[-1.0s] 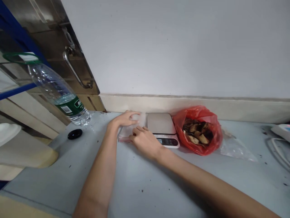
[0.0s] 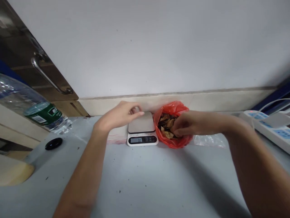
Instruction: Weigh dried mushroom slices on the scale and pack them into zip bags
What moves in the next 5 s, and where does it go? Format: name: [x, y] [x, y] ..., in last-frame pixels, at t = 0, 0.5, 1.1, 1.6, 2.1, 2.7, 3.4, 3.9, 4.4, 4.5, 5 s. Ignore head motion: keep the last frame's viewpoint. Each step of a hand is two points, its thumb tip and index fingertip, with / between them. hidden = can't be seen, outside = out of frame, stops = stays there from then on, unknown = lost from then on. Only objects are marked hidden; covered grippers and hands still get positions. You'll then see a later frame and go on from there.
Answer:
red plastic bag of dried mushrooms: [173, 125] [176, 125] [181, 123] [183, 121] [179, 128] [179, 128] [179, 128] [179, 128] [179, 128] [179, 128] [182, 124]
clear zip bag with red seal: [209, 140] [209, 140] [209, 140] [212, 134] [242, 104] [172, 116] [153, 118] [150, 115] [160, 107] [157, 104] [173, 97]
left hand: [144, 113]/[141, 115] [160, 132]/[156, 127] [161, 123]/[162, 130] [187, 142]/[182, 142] [181, 111]/[177, 116] [164, 100]/[161, 104] [156, 116]/[152, 118] [145, 112]/[145, 118] [149, 99]/[151, 102] [142, 91]/[144, 89] [165, 92]/[160, 92]
right hand: [177, 135]/[185, 139] [183, 132]/[180, 136] [194, 114]/[202, 121] [200, 126]/[194, 117] [226, 92]/[222, 89] [169, 114]/[177, 106] [154, 117]/[164, 118] [158, 115]/[167, 116] unknown

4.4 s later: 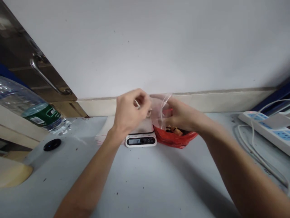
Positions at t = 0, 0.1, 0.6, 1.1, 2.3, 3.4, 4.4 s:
red plastic bag of dried mushrooms: [175, 132] [175, 132] [179, 125] stops
clear zip bag with red seal: [156, 109] [154, 105] [170, 99] [185, 97] [176, 99] [171, 100] [165, 109]
left hand: [146, 101]/[148, 103] [139, 93]/[141, 90] [162, 93]/[158, 94] [185, 84]/[183, 88] [179, 95]/[173, 99] [167, 91]/[158, 94] [149, 107]/[142, 111]

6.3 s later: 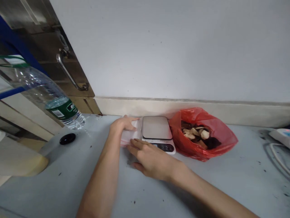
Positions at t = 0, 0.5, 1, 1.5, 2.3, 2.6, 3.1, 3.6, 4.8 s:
handful of dried mushroom slices: hidden hidden hidden hidden [198, 129] [200, 127] [213, 112] [155, 120] [156, 128]
pale oval dried mushroom slice: hidden hidden hidden hidden hidden hidden [209, 114] hidden [164, 123]
left hand: [137, 131]/[138, 119] [154, 119]/[152, 118] [148, 143]/[151, 116] [148, 140]/[153, 114] [160, 124]/[158, 124] [153, 126]/[151, 125] [150, 126]/[151, 122] [137, 124]/[135, 119] [136, 143]/[138, 136]
right hand: [132, 166]/[126, 151] [194, 119]/[193, 126] [199, 139]/[190, 131] [202, 138]/[189, 129] [193, 137]/[185, 128] [194, 132]/[185, 131] [202, 120]/[191, 117] [161, 122]/[154, 126] [171, 119]/[165, 114]

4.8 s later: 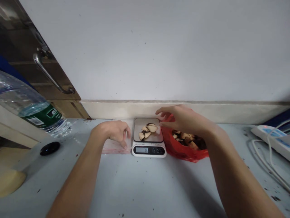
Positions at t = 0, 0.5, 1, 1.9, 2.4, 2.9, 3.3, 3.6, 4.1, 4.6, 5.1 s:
clear zip bag with red seal: [117, 144] [117, 144] [117, 144] [117, 144] [116, 141] [117, 126] [127, 124] [136, 124] [123, 121] [126, 124] [125, 124]
dark brown dried mushroom piece: hidden hidden hidden hidden hidden hidden hidden hidden hidden [177, 125] [178, 114]
left hand: [125, 150]/[128, 141] [116, 141]/[119, 141] [132, 136]/[129, 133] [127, 143]/[126, 136] [118, 146]/[121, 138] [107, 123]/[110, 121] [130, 112]/[125, 112] [145, 146]/[148, 98] [129, 132]/[127, 107] [130, 135]/[129, 113] [128, 136]/[128, 114]
right hand: [160, 122]/[154, 117] [181, 127]/[184, 131] [186, 128]/[182, 131] [153, 125]/[150, 126] [157, 119]/[154, 124] [156, 112]/[149, 109] [133, 123]/[131, 128] [135, 122]/[142, 124] [167, 105]/[167, 106] [184, 134]/[184, 135] [183, 114]/[180, 115]

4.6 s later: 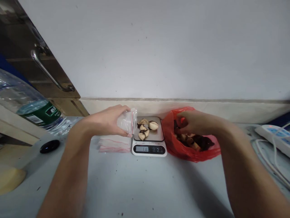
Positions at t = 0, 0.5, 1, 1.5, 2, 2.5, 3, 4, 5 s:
clear zip bag with red seal: [126, 122] [125, 122] [123, 123] [121, 123] [121, 123] [122, 124] stops
tan dried mushroom slice: [143, 122] [143, 122] [143, 122] [141, 123] [151, 118] [164, 121] [151, 117] [143, 124] [143, 124]
dark brown dried mushroom piece: [178, 124] [180, 113] [155, 136] [156, 136] [156, 136] [156, 136] [156, 136] [158, 134] [155, 136]
left hand: [130, 134]/[130, 111] [128, 135]/[129, 112] [126, 135]/[128, 115] [126, 134]/[126, 114] [126, 135]/[123, 113] [127, 134]/[126, 116] [126, 136]/[126, 117] [127, 136]/[126, 118] [126, 137]/[126, 119]
right hand: [185, 133]/[185, 134] [185, 112]/[182, 113] [168, 132]/[166, 138] [144, 120]/[144, 119] [155, 114]/[158, 118] [169, 117]/[168, 120] [155, 116]/[154, 117] [162, 133]/[165, 128] [165, 130]/[164, 131]

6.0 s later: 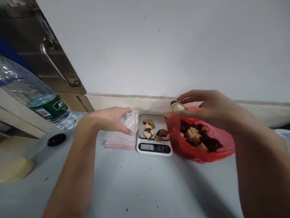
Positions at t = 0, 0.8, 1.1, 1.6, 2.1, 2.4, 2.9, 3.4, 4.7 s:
clear zip bag with red seal: [129, 121] [129, 122] [129, 122] [129, 122] [130, 121] [130, 121] [135, 125] [142, 121] [140, 117]
handful of dried mushroom slices: [149, 131] [149, 131] [149, 131] [149, 131] [147, 129] [146, 128] [149, 127] [152, 121] [144, 111]
dark brown dried mushroom piece: [161, 134] [161, 134] [161, 134] [161, 134] [157, 131] [154, 129] [162, 124] hidden hidden
left hand: [133, 133]/[131, 115] [134, 134]/[131, 116] [134, 134]/[130, 116] [133, 133]/[131, 117] [133, 134]/[132, 119] [133, 134]/[133, 120] [138, 137]/[138, 122] [153, 136]/[147, 121] [154, 128]/[152, 112]
right hand: [174, 108]/[175, 105] [172, 112]/[172, 112] [172, 113]/[171, 112] [193, 125]/[188, 124] unknown

